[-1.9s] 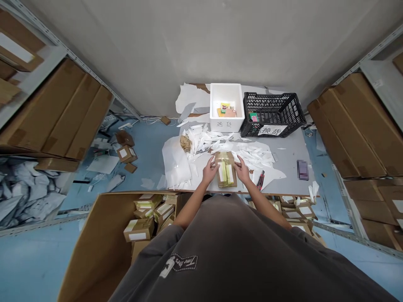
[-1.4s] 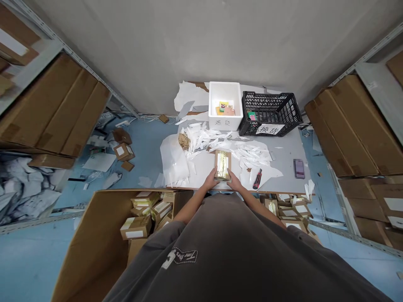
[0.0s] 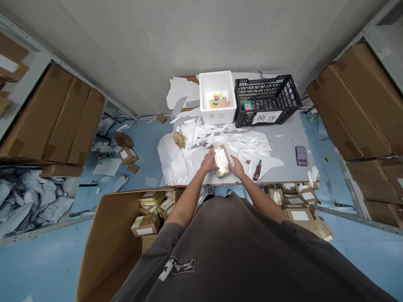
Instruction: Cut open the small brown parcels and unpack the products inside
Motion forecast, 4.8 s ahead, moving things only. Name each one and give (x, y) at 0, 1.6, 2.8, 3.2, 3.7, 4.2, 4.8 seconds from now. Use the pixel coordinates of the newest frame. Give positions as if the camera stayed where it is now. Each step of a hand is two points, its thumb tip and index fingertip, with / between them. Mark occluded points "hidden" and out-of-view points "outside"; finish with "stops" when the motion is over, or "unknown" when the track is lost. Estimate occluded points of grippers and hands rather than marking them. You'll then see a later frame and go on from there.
red and black utility knife: (258, 170) hidden (233, 162) (233, 158) (244, 165) (242, 167) (242, 168)
left hand: (219, 169)/(214, 151) (219, 171)/(216, 151) (218, 173)/(225, 166) (218, 171)/(226, 166) (227, 173)/(226, 164) stops

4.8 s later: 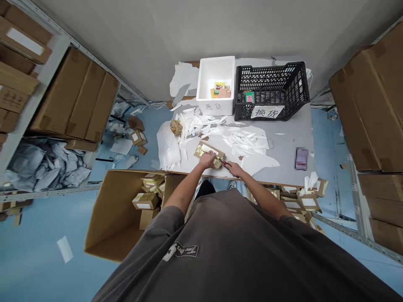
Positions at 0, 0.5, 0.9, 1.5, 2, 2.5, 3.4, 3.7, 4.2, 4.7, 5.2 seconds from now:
red and black utility knife: (228, 165) (230, 166) (230, 159) (231, 162) (229, 165) (231, 162) (235, 166) (233, 165) (227, 161) (250, 160) (237, 160)
left hand: (214, 168)/(215, 158) (213, 168)/(215, 158) (211, 167)/(213, 157) (212, 168)/(216, 158) (213, 168)/(215, 159) (213, 167)/(215, 159) (219, 161)/(216, 158) (214, 160)/(211, 147) (212, 157)/(212, 149) (212, 158)/(213, 152) (209, 158)/(206, 149)
right hand: (226, 164)/(226, 167) (227, 165)/(227, 167) (226, 161)/(231, 163) (224, 164)/(232, 166) (221, 166)/(229, 170) (225, 163)/(232, 168) (233, 164)/(234, 172) (230, 163)/(232, 170) (225, 163)/(228, 162) (245, 161)/(248, 162) unknown

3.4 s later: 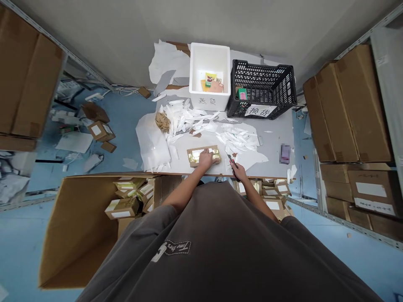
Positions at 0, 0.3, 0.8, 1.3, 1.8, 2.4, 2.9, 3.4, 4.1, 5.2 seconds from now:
red and black utility knife: (233, 164) (231, 163) (225, 160) (246, 157) (234, 157) (219, 158) (221, 151) (219, 160) (221, 162) (226, 167)
left hand: (216, 159)/(212, 156) (210, 158)/(207, 145) (208, 156)/(208, 147) (209, 157)/(209, 150) (205, 157)/(202, 148) (200, 167)/(208, 161) (206, 168)/(207, 157) (204, 169)/(207, 160) (203, 169)/(206, 161) (206, 163)/(207, 151)
right hand: (231, 162)/(232, 170) (229, 161)/(230, 168) (223, 161)/(224, 160) (242, 158)/(244, 160) unknown

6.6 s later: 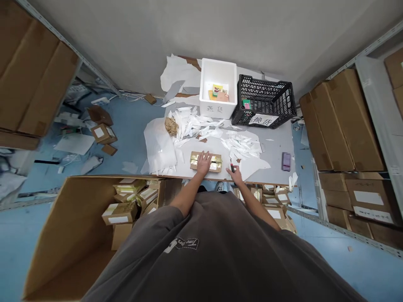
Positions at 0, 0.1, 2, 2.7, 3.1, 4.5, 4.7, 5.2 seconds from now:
small brown taped parcel: (206, 162) (206, 162) (204, 153) (204, 154) (203, 154) (199, 155) stops
red and black utility knife: (232, 169) (225, 168) (217, 165) (203, 145) hidden (219, 149) (222, 160) (221, 169)
left hand: (210, 160)/(212, 154) (211, 162)/(210, 154) (197, 156)/(193, 153) (205, 164)/(198, 146) (204, 162)/(197, 147) (207, 166)/(208, 157) stops
right hand: (228, 168)/(233, 168) (219, 167)/(226, 166) (215, 163)/(212, 157) (201, 146)/(204, 146) (201, 159)/(204, 153) (213, 152)/(217, 149) (218, 157)/(218, 158) (216, 165)/(218, 169)

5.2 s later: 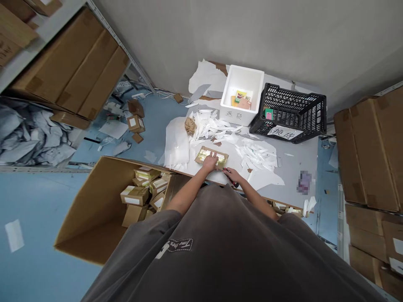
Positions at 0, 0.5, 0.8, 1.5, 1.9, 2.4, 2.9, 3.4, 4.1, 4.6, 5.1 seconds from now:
red and black utility knife: (230, 174) (232, 168) (228, 167) (229, 165) (232, 168) (241, 174) (228, 168) (224, 166) (257, 165) (241, 153) (224, 166)
left hand: (217, 170)/(219, 160) (217, 163)/(218, 148) (218, 160)/(218, 150) (217, 160)/(217, 151) (220, 163)/(220, 153) (218, 162)/(219, 154) (211, 157)/(211, 151) (211, 157)/(211, 150) (209, 156)/(209, 149) (209, 156)/(209, 150) (213, 157)/(208, 151)
right hand: (225, 170)/(226, 174) (231, 168)/(230, 170) (226, 169)/(228, 167) (227, 166)/(229, 164) (230, 168)/(233, 167) (245, 175)/(247, 176) (226, 170)/(228, 169) (223, 167)/(225, 166) (255, 165)/(258, 164) (238, 155)/(240, 154) (217, 160)/(222, 159)

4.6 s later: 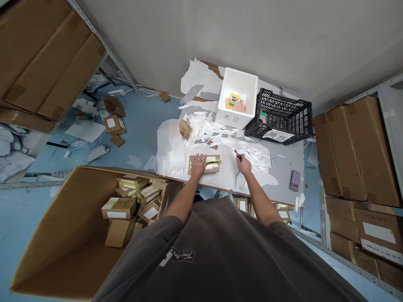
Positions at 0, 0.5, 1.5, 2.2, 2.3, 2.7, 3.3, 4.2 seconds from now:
small brown taped parcel: (204, 164) (208, 163) (211, 165) (211, 163) (211, 163) (211, 163) (212, 163) (213, 167)
red and black utility knife: (239, 157) (224, 171) hidden (229, 170) (230, 172) (232, 179) (238, 180) (234, 175)
left hand: (207, 162)/(207, 155) (212, 163)/(206, 156) (217, 177)/(217, 167) (216, 177)/(217, 166) (216, 178)/(217, 167) (215, 177)/(216, 168) (215, 169)/(216, 153) (219, 168)/(219, 158)
right hand: (237, 159)/(239, 158) (216, 165)/(221, 164) unknown

